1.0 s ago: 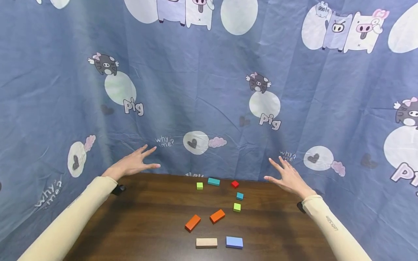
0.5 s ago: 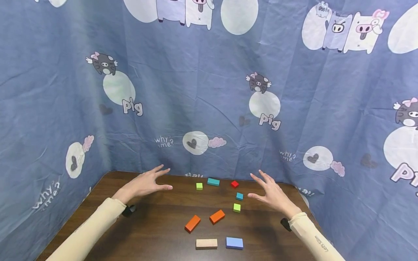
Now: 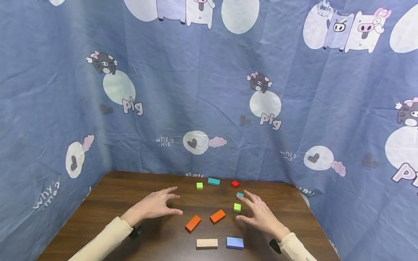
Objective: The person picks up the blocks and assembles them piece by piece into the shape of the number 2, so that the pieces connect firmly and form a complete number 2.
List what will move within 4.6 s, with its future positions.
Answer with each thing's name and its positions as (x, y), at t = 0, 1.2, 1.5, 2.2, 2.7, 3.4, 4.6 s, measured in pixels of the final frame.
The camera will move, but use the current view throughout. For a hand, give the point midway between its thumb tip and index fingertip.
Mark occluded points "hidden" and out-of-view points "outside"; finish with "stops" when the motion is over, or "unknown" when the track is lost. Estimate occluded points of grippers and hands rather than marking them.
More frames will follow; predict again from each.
left hand: (175, 204) (196, 241) (196, 243) (196, 243) (198, 238) stops
right hand: (231, 205) (211, 242) (210, 243) (208, 242) (210, 237) (211, 237) (223, 231)

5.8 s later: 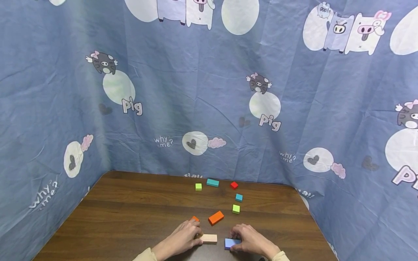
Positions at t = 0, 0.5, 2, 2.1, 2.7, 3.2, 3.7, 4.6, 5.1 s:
light blue rectangular block: (233, 244) (234, 242) (239, 238) (239, 238) (236, 238) (233, 237) (229, 238) (225, 239) (224, 239)
right hand: (225, 243) (226, 242) (231, 236) (231, 236) (227, 236) (225, 236) (221, 236) (217, 238) (212, 238)

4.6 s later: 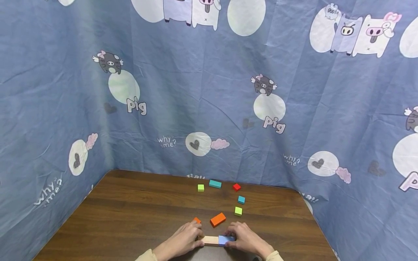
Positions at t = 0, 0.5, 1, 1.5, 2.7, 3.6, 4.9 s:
left hand: (199, 241) (199, 241) (199, 241) (198, 241) (197, 242) (194, 214) (187, 225)
right hand: (218, 239) (214, 240) (210, 240) stops

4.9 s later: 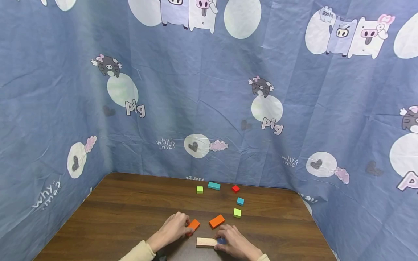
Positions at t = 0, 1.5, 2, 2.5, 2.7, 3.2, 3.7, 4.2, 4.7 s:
left hand: (186, 227) (192, 229) stops
right hand: (208, 243) (207, 243) (207, 243) (207, 243) (207, 243) (207, 243) (207, 243) (206, 242) (209, 231)

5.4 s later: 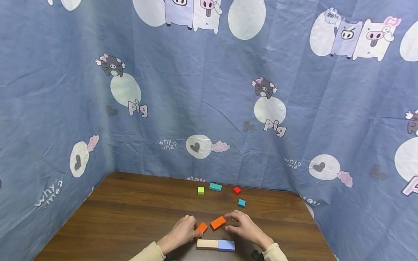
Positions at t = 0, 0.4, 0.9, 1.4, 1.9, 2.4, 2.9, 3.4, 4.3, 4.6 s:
right hand: (218, 221) (221, 216) (216, 216) (214, 220) (215, 219) (217, 216) (215, 216) (211, 216) (206, 217) (205, 217)

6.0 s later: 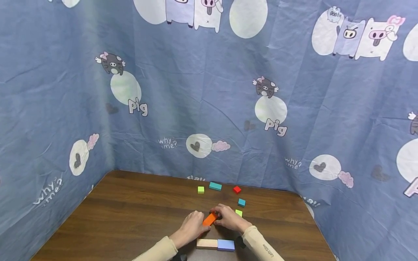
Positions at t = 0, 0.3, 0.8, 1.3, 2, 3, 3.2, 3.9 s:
right hand: (206, 216) (208, 215) (219, 208) (231, 206) (235, 209) (233, 213) (232, 213) (228, 213)

